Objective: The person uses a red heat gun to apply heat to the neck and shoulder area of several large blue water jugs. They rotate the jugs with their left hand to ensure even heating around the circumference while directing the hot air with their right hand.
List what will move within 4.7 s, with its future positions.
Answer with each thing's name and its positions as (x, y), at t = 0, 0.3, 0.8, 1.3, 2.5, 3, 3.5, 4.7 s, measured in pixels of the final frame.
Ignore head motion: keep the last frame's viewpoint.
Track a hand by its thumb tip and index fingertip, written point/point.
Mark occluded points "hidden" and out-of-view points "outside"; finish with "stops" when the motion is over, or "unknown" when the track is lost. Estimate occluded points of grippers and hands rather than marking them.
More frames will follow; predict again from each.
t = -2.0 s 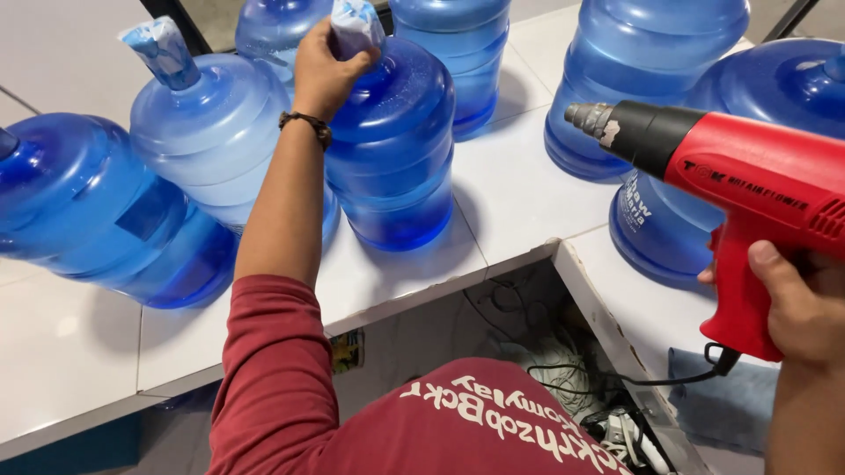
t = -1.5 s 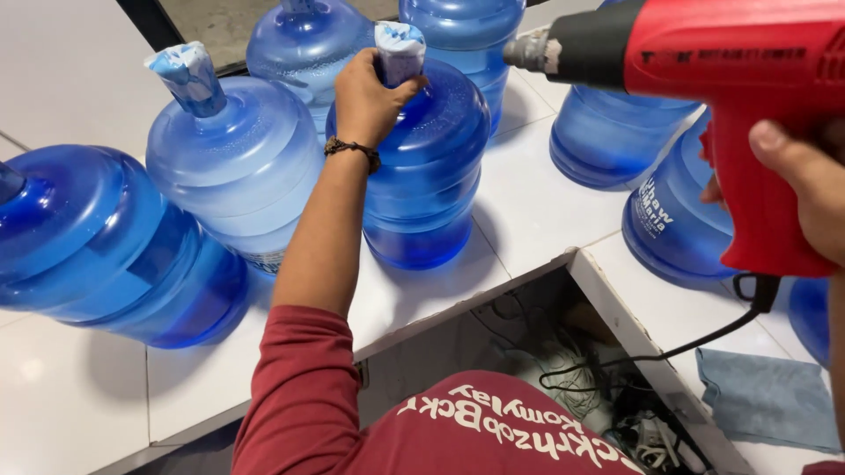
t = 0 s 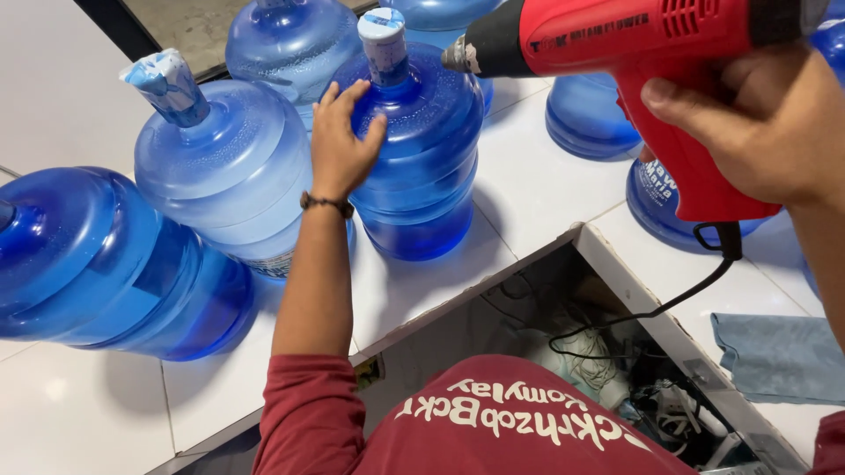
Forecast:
red heat gun: (647, 46) (644, 40) outside outside outside outside (734, 35) (801, 9)
dark blue water jug: (412, 148) (413, 143) (430, 113) (434, 119) (449, 114) (457, 119) (448, 136) (494, 120)
left hand: (388, 123)/(372, 85) (422, 188)/(381, 114) (490, 137)/(437, 100) (439, 166)/(410, 82) (531, 131)/(518, 109) (430, 100)/(417, 80) (401, 85)/(396, 62) (584, 172)/(574, 121)
right hand: (650, 92)/(643, 59) (643, 84)/(634, 68) (721, 48)/(700, 46) (706, 15)/(691, 32) (761, 49)/(737, 45) (718, 53)/(711, 19) (735, 91)/(727, 83) (799, 55)/(778, 63)

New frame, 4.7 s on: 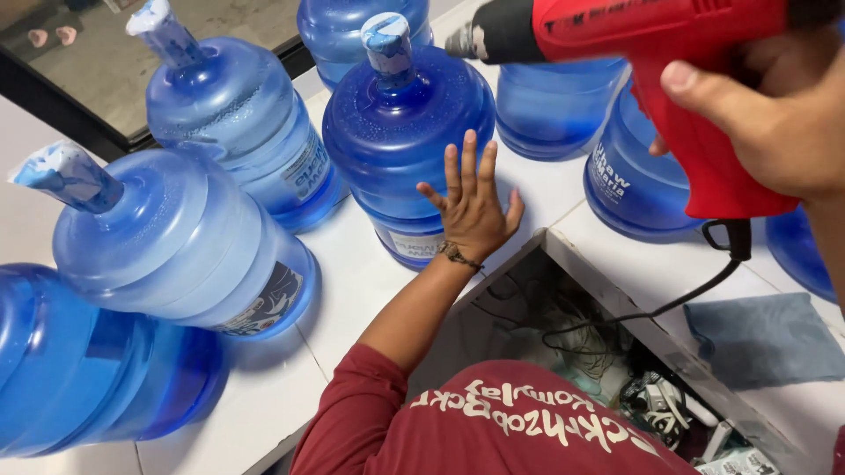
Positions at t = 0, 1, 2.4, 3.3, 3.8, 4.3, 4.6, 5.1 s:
red heat gun: (660, 26) (656, 107) (699, 24) (640, 83) (635, 44) (709, 23) (670, 70) (680, 40)
dark blue water jug: (412, 153) (389, 187) (422, 156) (394, 174) (401, 165) (419, 140) (423, 145) (429, 148)
left hand: (513, 191)/(489, 145) (346, 188)/(325, 165) (398, 146)/(373, 120) (403, 200)/(343, 160) (429, 205)/(353, 174) (483, 172)/(448, 151) (431, 169)/(393, 139) (368, 94)/(346, 72)
right hand: (666, 74)/(654, 80) (681, 169)/(654, 166) (693, 92)/(680, 83) (650, 137)/(639, 127) (653, 100)/(643, 82) (702, 91)/(683, 81) (671, 142)/(670, 103) (677, 113)/(672, 90)

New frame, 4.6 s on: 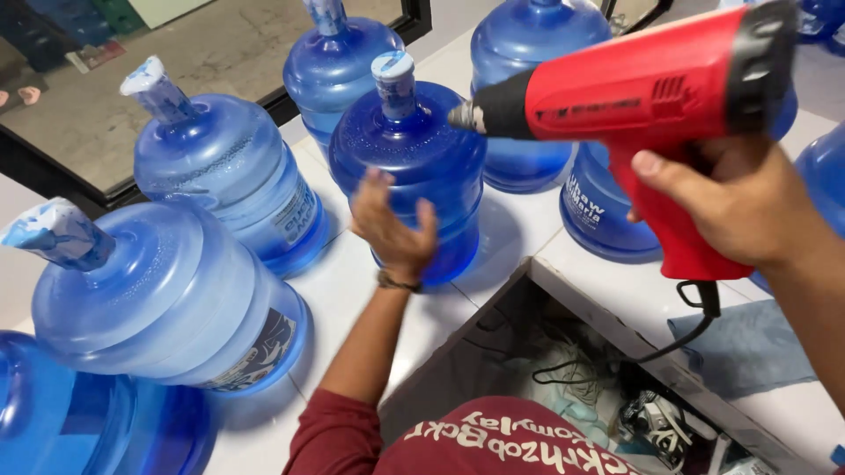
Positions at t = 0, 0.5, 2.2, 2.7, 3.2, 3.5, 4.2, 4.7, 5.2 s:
red heat gun: (634, 99) (642, 73) hidden (337, 177) (234, 187) (226, 181) (242, 175) (248, 189) (230, 190)
dark blue water jug: (413, 178) (417, 181) (417, 209) stops
left hand: (426, 198)/(390, 172) (359, 134)/(337, 115) (404, 257)/(400, 252) (81, 246)/(18, 242) (85, 261)/(51, 269) (86, 262)/(52, 261) (173, 342)/(73, 302) (207, 323)/(95, 316) (173, 356)/(37, 338)
right hand: (643, 157)/(637, 126) (648, 131)/(640, 113) unknown

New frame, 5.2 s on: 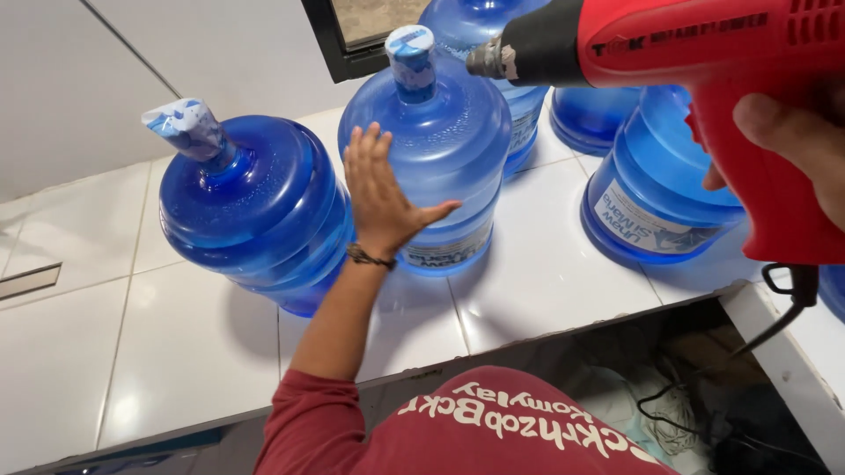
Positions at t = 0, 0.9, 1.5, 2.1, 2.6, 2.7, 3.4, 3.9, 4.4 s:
red heat gun: (713, 46) (806, 51) (757, 143) (837, 117) outside outside outside outside outside
pale blue water jug: (433, 165) (456, 163) (457, 162) (462, 183) (483, 189) (484, 180) (502, 212) (536, 197) (537, 190)
left hand: (461, 203)/(388, 135) (528, 192)/(500, 153) (465, 209)/(422, 136) (551, 205)/(505, 166) (451, 155)/(434, 135) (438, 134)/(428, 105) (546, 262)/(469, 201) (632, 236)/(615, 190) (503, 142)/(502, 110)
right hand: (733, 103)/(710, 92) (816, 111)/(778, 105) (754, 156)/(724, 177) (819, 168)/(787, 173) outside/(818, 178) outside/(832, 180) outside outside outside

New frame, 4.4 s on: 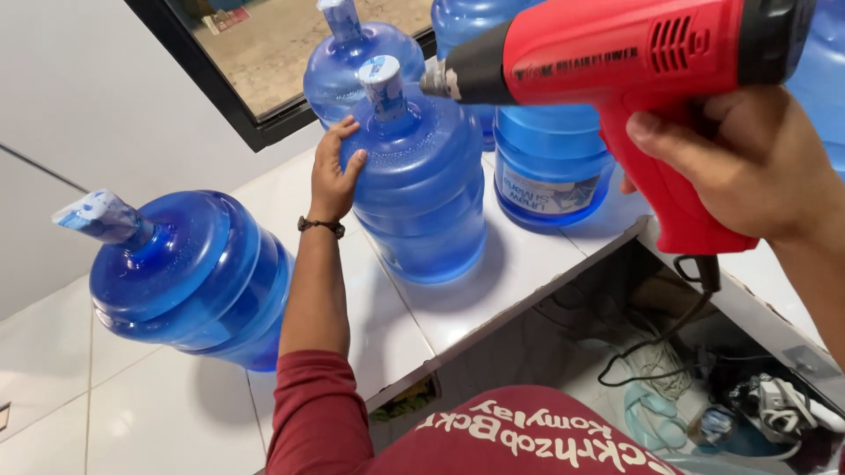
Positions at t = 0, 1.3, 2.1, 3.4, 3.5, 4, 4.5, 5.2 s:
red heat gun: (621, 66) (591, 94) (640, 93) (606, 112) (607, 136) (645, 134) (687, 62) (351, 241)
pale blue water jug: (416, 182) (413, 184) (400, 209) (420, 184) (416, 195) (409, 214) (431, 186) (362, 246)
dark blue water jug: (195, 280) (195, 280) (195, 280) (195, 280) (195, 280) (195, 280) (195, 280) (212, 286)
left hand: (364, 149)/(358, 125) (334, 151)/(334, 139) (347, 202)/(322, 180) (357, 141)/(356, 125) (352, 156)/(352, 143) (451, 233)/(375, 228) (490, 253)/(485, 222) (106, 238)/(74, 226)
right hand: (634, 130)/(621, 113) (607, 150)/(602, 138) (656, 148)/(634, 144) (611, 182)/(604, 171) (617, 194)/(608, 175) (665, 195)/(642, 147) (692, 126)/(668, 114) (363, 297)/(371, 286)

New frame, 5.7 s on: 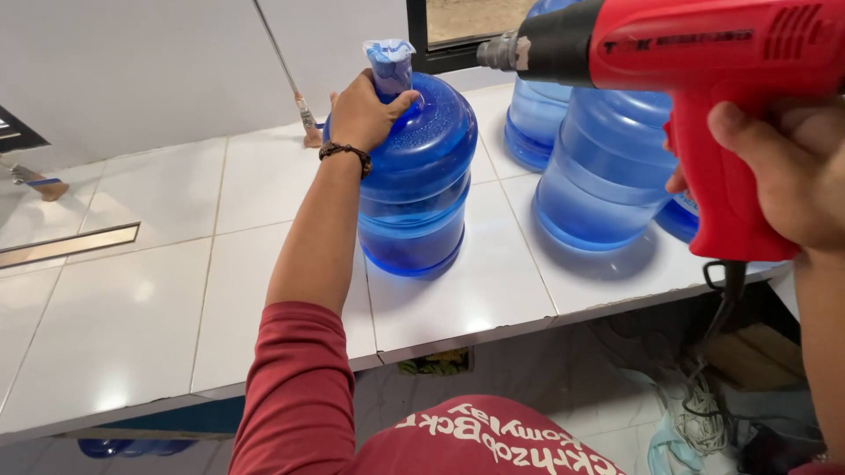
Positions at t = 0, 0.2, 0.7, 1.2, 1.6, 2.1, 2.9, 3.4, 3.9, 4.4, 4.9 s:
red heat gun: (713, 55) (674, 49) (659, 67) (661, 61) (649, 56) (603, 85) (636, 79) (631, 75) (611, 112) (648, 152) (689, 109)
dark blue water jug: (409, 172) (411, 170) (415, 165) (423, 159) (424, 154) (421, 160) (404, 164) (421, 156) (426, 158) (410, 185) (442, 162)
left hand: (418, 88)/(386, 79) (421, 91)/(387, 80) (424, 163)/(386, 112) (475, 164)/(413, 122) (383, 95)/(371, 85) (369, 88)/(370, 69) (450, 190)/(399, 154) (465, 183)/(445, 150) (378, 102)/(374, 77) (434, 214)/(367, 162) (515, 214)/(499, 220)
right hand: (714, 106)/(685, 100) (682, 104)/(663, 84) (669, 112)/(652, 89) (670, 102)/(655, 80) (646, 114)/(639, 87) (605, 140)/(608, 109) (647, 128)/(632, 121) (650, 125)/(641, 108) (617, 159)/(612, 147) (662, 201)/(641, 191) (695, 160)/(678, 145)

